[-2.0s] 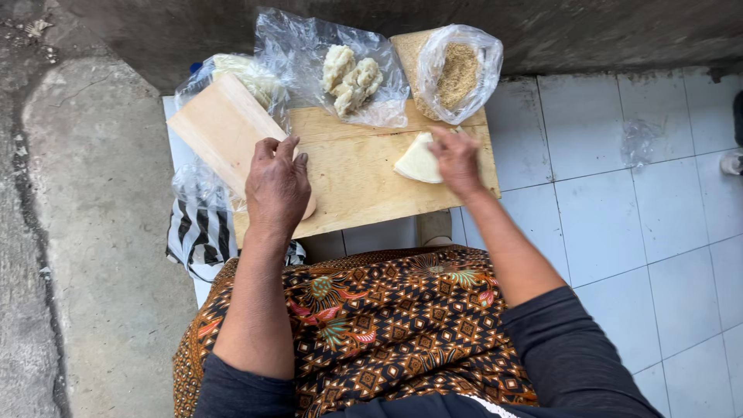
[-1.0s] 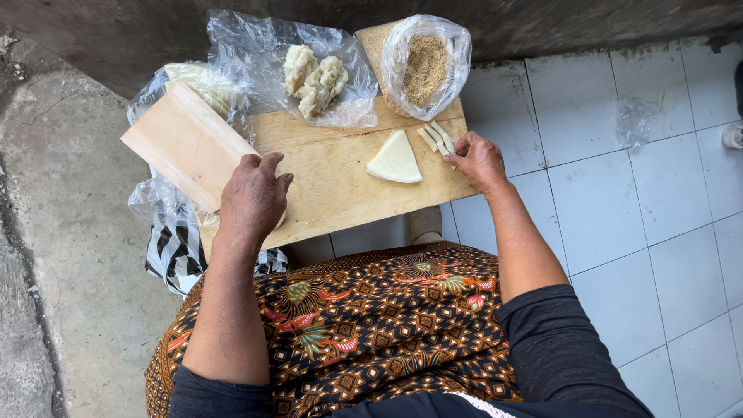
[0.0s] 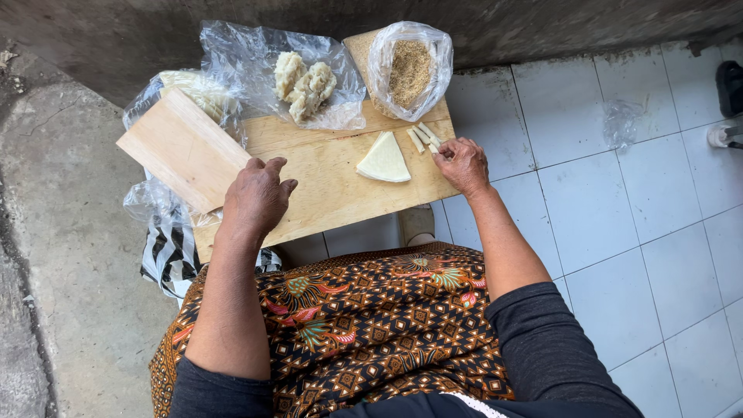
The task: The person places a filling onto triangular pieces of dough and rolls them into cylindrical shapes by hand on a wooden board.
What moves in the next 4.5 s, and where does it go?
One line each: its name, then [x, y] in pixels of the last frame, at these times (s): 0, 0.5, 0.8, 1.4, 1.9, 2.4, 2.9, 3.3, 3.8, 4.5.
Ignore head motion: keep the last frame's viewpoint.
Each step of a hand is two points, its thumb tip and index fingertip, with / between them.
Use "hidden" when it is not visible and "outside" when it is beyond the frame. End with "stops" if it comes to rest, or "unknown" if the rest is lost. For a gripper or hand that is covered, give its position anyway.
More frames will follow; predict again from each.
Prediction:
small rolled dough stick: [428, 134] [450, 138] [442, 139] [446, 142] [444, 131] [437, 122] [441, 122] stops
left hand: [293, 183]/[282, 161] [305, 181]/[294, 158] [307, 182]/[297, 159] [308, 184]/[297, 160] [307, 185]/[296, 160] [304, 186]/[293, 161] [303, 188]/[290, 164] [298, 192]/[284, 183] [320, 206]/[305, 196] [370, 206]/[376, 180]
right hand: [435, 156]/[442, 154] [458, 150]/[454, 130] [445, 151]/[449, 143] [457, 147]/[449, 133] [449, 137]/[449, 132] [450, 130]/[445, 123] [414, 139]/[414, 131] [387, 178]/[388, 163] [393, 176]/[393, 170] [396, 170]/[396, 168]

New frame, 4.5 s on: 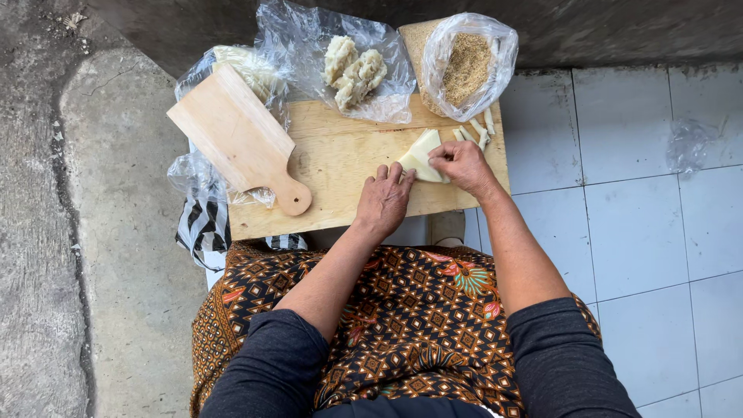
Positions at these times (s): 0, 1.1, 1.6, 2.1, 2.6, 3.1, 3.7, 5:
thin triangular dough wrapper: [423, 157] [422, 155] [403, 132] [372, 173] [368, 167] stops
left hand: [399, 195]/[410, 170] [399, 187]/[404, 167] [346, 147]/[351, 139] [355, 191]/[358, 175] [363, 198]/[366, 185] [364, 198]/[369, 172] stops
right hand: [431, 162]/[432, 160] [423, 171]/[428, 167] [404, 156]/[406, 152] [389, 150]/[379, 142] [381, 116]/[357, 96] [410, 149]/[382, 142] [396, 162]/[384, 145] [401, 170]/[370, 148]

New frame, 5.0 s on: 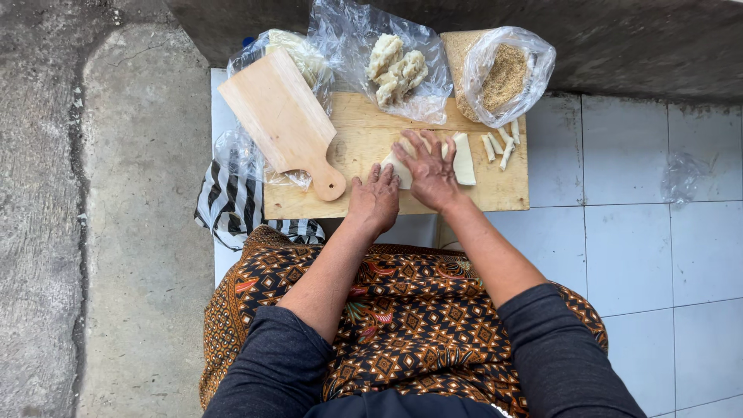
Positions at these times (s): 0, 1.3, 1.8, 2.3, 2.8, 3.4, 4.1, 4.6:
pinch of brown crumbly filling: hidden hidden hidden hidden hidden [504, 80] [404, 167] [400, 177]
left hand: [388, 202]/[395, 176] [389, 199]/[395, 176] [390, 202]/[394, 177] [389, 202]/[390, 187] [391, 201]/[388, 186] [390, 196]/[384, 179] [369, 181]/[374, 171] [377, 179]/[372, 166]
right hand: [425, 175]/[397, 150] [424, 170]/[405, 141] [423, 181]/[419, 166] [427, 189]/[418, 178] [503, 88]/[509, 71] [502, 80]/[516, 60] [404, 170]/[404, 152] [410, 172]/[405, 158]

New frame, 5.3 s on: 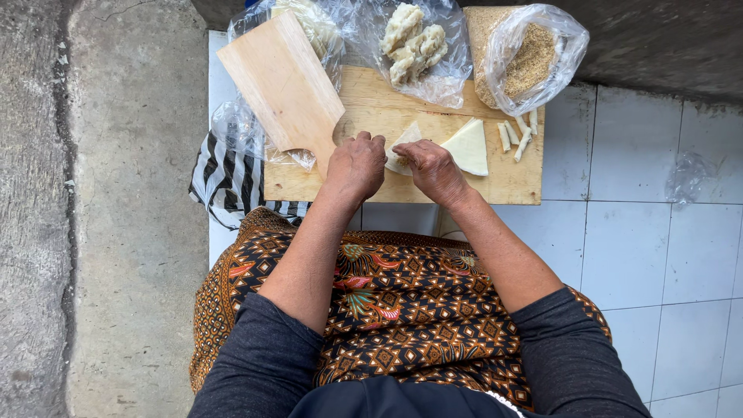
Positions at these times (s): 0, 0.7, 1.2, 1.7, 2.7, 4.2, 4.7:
left hand: [381, 160]/[378, 148] [385, 161]/[379, 146] [385, 162]/[378, 147] [371, 162]/[370, 151] [379, 160]/[376, 155] [390, 161]/[389, 142] [389, 162]/[394, 142]
right hand: [407, 157]/[398, 148] [405, 157]/[401, 148] [412, 153]/[408, 142] [522, 55]/[523, 43] [416, 176]/[426, 174] [413, 171]/[416, 158] [416, 180]/[410, 165]

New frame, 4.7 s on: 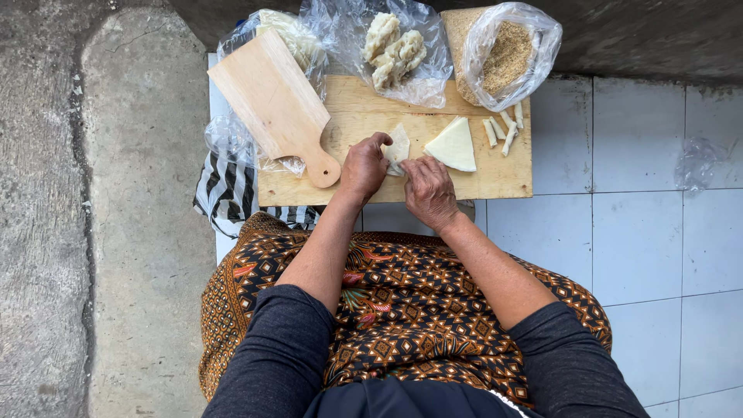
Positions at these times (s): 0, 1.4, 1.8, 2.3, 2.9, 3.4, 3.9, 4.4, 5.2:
left hand: [385, 162]/[389, 143] [380, 160]/[382, 161] [381, 161]/[382, 160] [380, 160]/[387, 159] [387, 157]/[383, 150] [382, 164]/[385, 161] [386, 161]/[390, 158] [392, 177]/[389, 146] [396, 166]/[391, 139]
right hand: [412, 177]/[404, 163] [407, 173]/[401, 162] [403, 165]/[405, 160] [405, 163]/[406, 158] [405, 161]/[412, 159] [409, 161]/[408, 156] [406, 158]/[407, 153] [406, 170]/[408, 147] [403, 165]/[411, 133]

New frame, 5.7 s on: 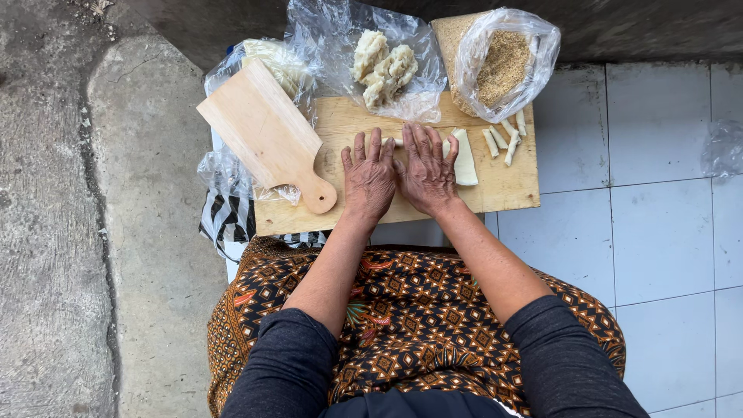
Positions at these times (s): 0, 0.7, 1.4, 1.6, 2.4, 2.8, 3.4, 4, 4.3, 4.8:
thin triangular dough wrapper: [396, 143] [479, 130] [504, 137] stops
thin triangular dough wrapper: [462, 159] [462, 159] [444, 156] [444, 157] [377, 156] [375, 158] stops
left hand: [392, 166]/[387, 140] [337, 128]/[335, 109] [381, 170]/[379, 153] [374, 173]/[372, 154] [386, 192]/[395, 166] stops
right hand: [398, 163]/[405, 131] [476, 138]/[487, 142] [456, 159]/[456, 152] [461, 151]/[465, 145] [428, 115]/[401, 90] [438, 108]/[419, 109] [417, 155]/[399, 129] [429, 151]/[401, 142] [427, 144]/[401, 133] [443, 156]/[418, 147]

